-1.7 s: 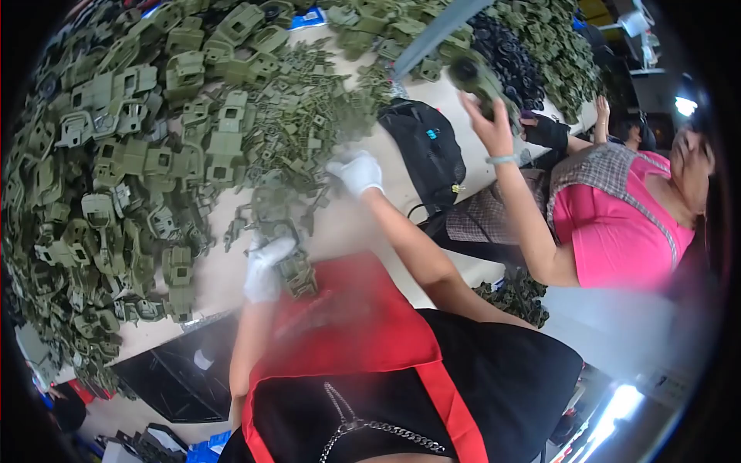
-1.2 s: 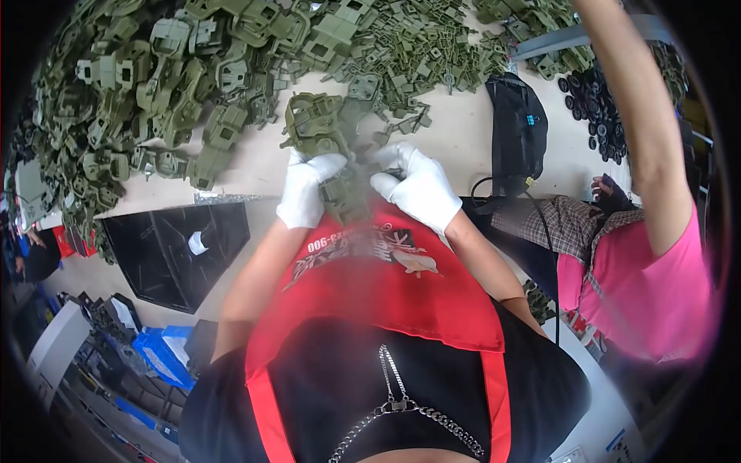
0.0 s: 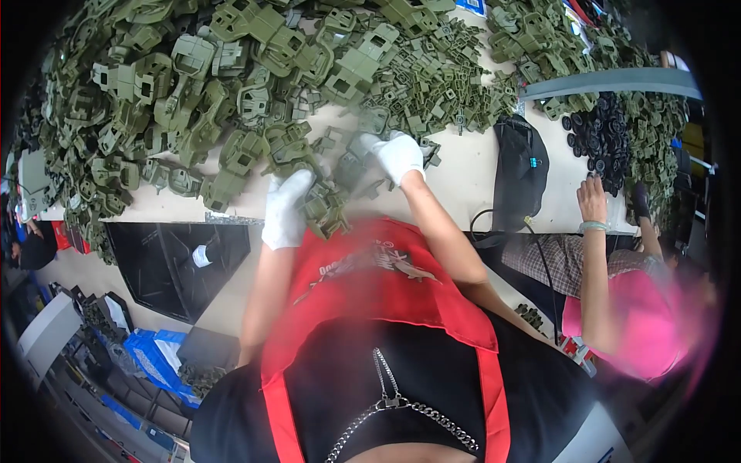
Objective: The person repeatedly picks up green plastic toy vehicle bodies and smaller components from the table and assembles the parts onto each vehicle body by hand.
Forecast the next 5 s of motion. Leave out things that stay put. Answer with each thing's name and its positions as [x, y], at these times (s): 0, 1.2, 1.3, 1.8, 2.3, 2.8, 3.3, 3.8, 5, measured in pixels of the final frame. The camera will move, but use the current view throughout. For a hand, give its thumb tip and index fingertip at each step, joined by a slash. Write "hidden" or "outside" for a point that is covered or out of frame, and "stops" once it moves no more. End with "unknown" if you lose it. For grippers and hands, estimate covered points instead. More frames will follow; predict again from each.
green toy vehicle body: [304, 176] [326, 169] [335, 170] [331, 159] [329, 170] [315, 176] [307, 175] [314, 183] [283, 168]
green toy vehicle chassis: [357, 156] [422, 126] [419, 126] [412, 123] [331, 165] [330, 180] [331, 173] [324, 180] [288, 160]
left hand: [305, 177]/[308, 158] [320, 164]/[331, 143] [331, 167]/[340, 145] [302, 159]/[337, 139] [328, 174]/[333, 140] [273, 200]/[320, 110] [276, 206]/[281, 134] [276, 226]/[334, 145] [283, 177]/[291, 126]
right hand: [364, 141]/[386, 150] [412, 106]/[403, 80] [409, 108]/[408, 83] [417, 112]/[423, 89] [360, 165]/[356, 151] [332, 147]/[329, 125] [352, 155]/[351, 132] [349, 171]/[341, 148] [332, 152]/[339, 95]

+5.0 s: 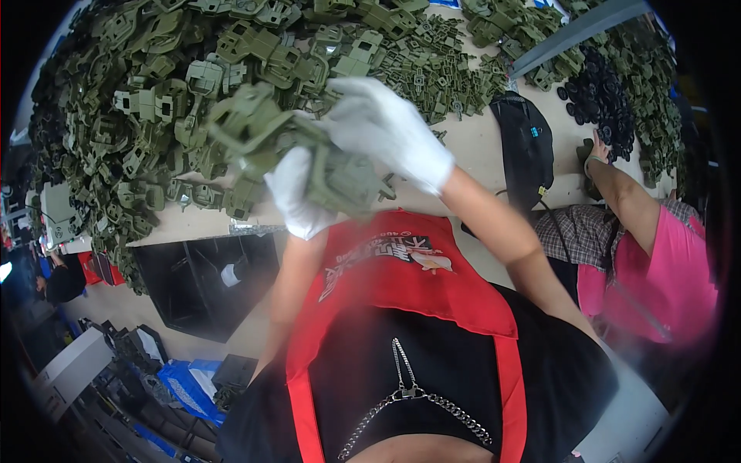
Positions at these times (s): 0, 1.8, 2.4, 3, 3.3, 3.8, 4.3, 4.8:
green toy vehicle body: [292, 150] [356, 221] [363, 220] [357, 220] [381, 213] [367, 222] [364, 221] [345, 192]
green toy vehicle chassis: [295, 145] [358, 212] [366, 208] [357, 211] [376, 203] [359, 218] [355, 219] [341, 188]
left hand: [291, 157]/[296, 116] [384, 220]/[358, 174] [386, 210]/[367, 178] [374, 206]/[367, 179] [359, 230]/[340, 184] [368, 241]/[336, 200] [364, 242]/[346, 207] [350, 208]/[320, 154]
right hand: [332, 131]/[335, 86] [374, 211]/[362, 158] [383, 190]/[372, 157] [389, 193]/[376, 169] [428, 205]/[419, 182] [365, 209]/[362, 186] [363, 232]/[342, 205] [371, 224]/[343, 172]

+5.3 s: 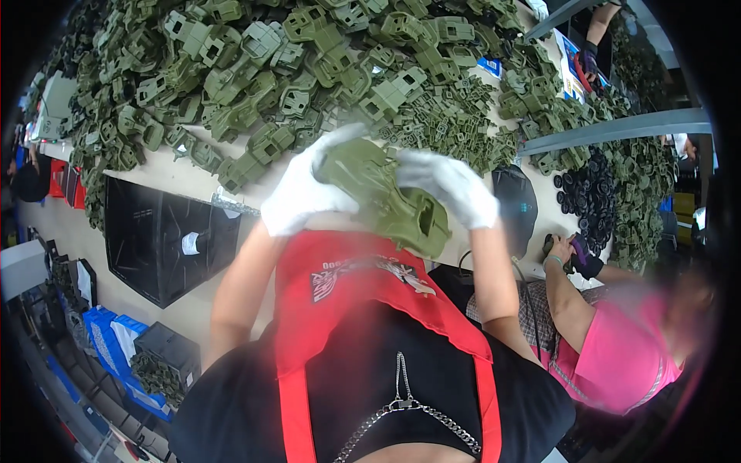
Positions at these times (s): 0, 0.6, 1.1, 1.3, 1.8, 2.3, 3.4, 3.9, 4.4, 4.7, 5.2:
green toy vehicle body: [384, 199] [349, 166] [440, 101] [563, 83] hidden hidden hidden hidden hidden hidden hidden
green toy vehicle chassis: [380, 188] [351, 162] [441, 98] [564, 80] hidden hidden hidden hidden hidden hidden hidden
green toy vehicle body: [391, 94] [391, 94] [391, 94] [391, 94] [383, 92] [385, 116] [354, 162] [393, 146] [395, 102] [353, 120] [337, 200]
green toy vehicle chassis: hidden hidden hidden hidden [382, 96] [388, 123] [386, 103] hidden hidden hidden hidden
left hand: [358, 217]/[364, 133] [349, 178]/[338, 130] [375, 119]/[364, 94] [396, 133]/[380, 89] [380, 121]/[383, 101] [384, 127]/[339, 97] [351, 153]/[352, 133] [406, 161]/[391, 127] [367, 164]/[327, 137] [334, 162]/[297, 141] [346, 210]/[315, 166]
right hand: [409, 195]/[397, 161] [369, 218]/[377, 156] [440, 146]/[438, 130] [580, 80]/[557, 79] [415, 95]/[398, 78] [421, 140]/[402, 131] [403, 84]/[411, 84] [407, 140]/[409, 127] [425, 87]/[418, 75] [343, 122]/[345, 116] [343, 160]/[356, 159]

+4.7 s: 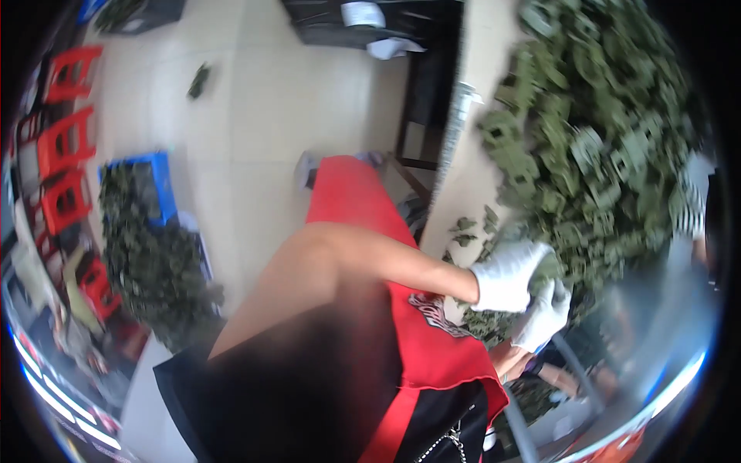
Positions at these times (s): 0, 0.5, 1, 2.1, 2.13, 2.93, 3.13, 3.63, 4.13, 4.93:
green toy vehicle body: [544, 275] [530, 305] [509, 306] [515, 285] [515, 283] [539, 273] [531, 263] [533, 281] [535, 276] [549, 327]
green toy vehicle chassis: hidden hidden [510, 254] [510, 254] [510, 254] [510, 254] [508, 239] [476, 246] [496, 269] [544, 303]
small green plastic toy gun: hidden hidden hidden [478, 281] [479, 280] [492, 257] hidden hidden hidden hidden
left hand: [533, 286]/[547, 250] [502, 301]/[533, 273] [501, 280]/[505, 268] [481, 269]/[493, 264] [480, 269]/[492, 264] [506, 263]/[508, 257] [515, 247]/[519, 230] [522, 258]/[525, 241] [543, 231]/[531, 234] [526, 299]/[534, 270]
right hand: [550, 279]/[550, 274] [538, 299]/[535, 303] [498, 288]/[501, 281] [464, 287]/[472, 287] [464, 286]/[473, 287] [482, 269]/[487, 260] [503, 248]/[505, 253] [484, 256]/[494, 262] [508, 270]/[512, 265] [537, 313]/[546, 309]

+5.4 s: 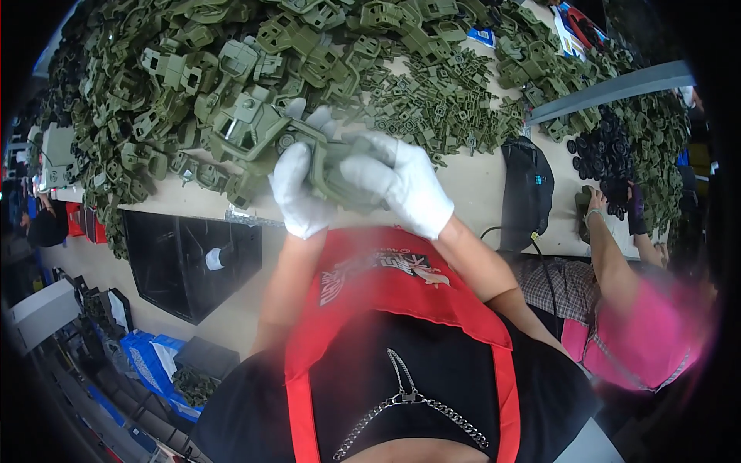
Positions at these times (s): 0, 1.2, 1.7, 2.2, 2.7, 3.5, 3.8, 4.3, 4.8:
green toy vehicle body: [295, 148] [388, 210] [359, 233] [399, 219] [397, 133] hidden hidden hidden hidden
green toy vehicle chassis: [310, 156] [384, 200] [356, 226] [388, 210] [398, 128] hidden hidden hidden hidden
green toy vehicle body: hidden hidden hidden hidden hidden [300, 36] [322, 57] [353, 149] [322, 168]
green toy vehicle chassis: hidden hidden hidden hidden hidden [303, 39] [327, 60] [381, 167] [368, 156]
left hand: [302, 148]/[298, 109] [366, 237]/[344, 191] [373, 248]/[355, 214] [378, 228]/[369, 194] [392, 158]/[368, 116] [359, 156]/[339, 137] [337, 100]/[326, 81] [341, 136]/[356, 96] [331, 194]/[326, 152]
right hand: [342, 174]/[341, 147] [441, 192]/[432, 171] [355, 243]/[358, 217] [378, 220]/[366, 191] [391, 171]/[402, 158] [300, 10]/outside [368, 47]/[357, 47] [380, 172]/[376, 124] [372, 183]/[368, 160]

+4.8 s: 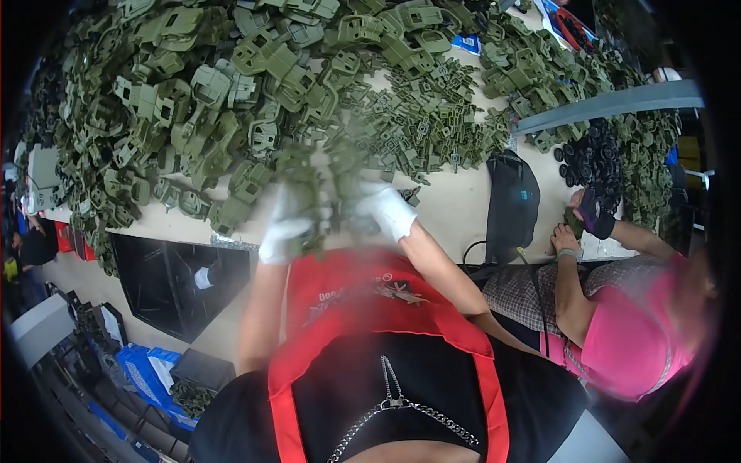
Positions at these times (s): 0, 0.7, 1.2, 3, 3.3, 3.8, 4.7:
green toy vehicle body: [301, 199] [328, 202] [329, 212] [311, 212] [293, 211] [288, 212] [302, 221]
green toy vehicle chassis: [347, 179] hidden hidden hidden hidden hidden [299, 221]
small green plastic toy gun: hidden hidden hidden [360, 222] [350, 230] [328, 225] hidden
left hand: [311, 228]/[304, 180] [341, 196]/[316, 160] [352, 212]/[316, 178] [315, 217]/[312, 195] [316, 220]/[304, 195] [317, 232]/[316, 215] [273, 228]/[299, 192]
right hand: [353, 208]/[348, 183] [346, 181]/[334, 176] [338, 176]/[348, 172] [374, 225]/[374, 206] [364, 232]/[366, 215] [338, 235]/[336, 227] [333, 220]/[315, 202]

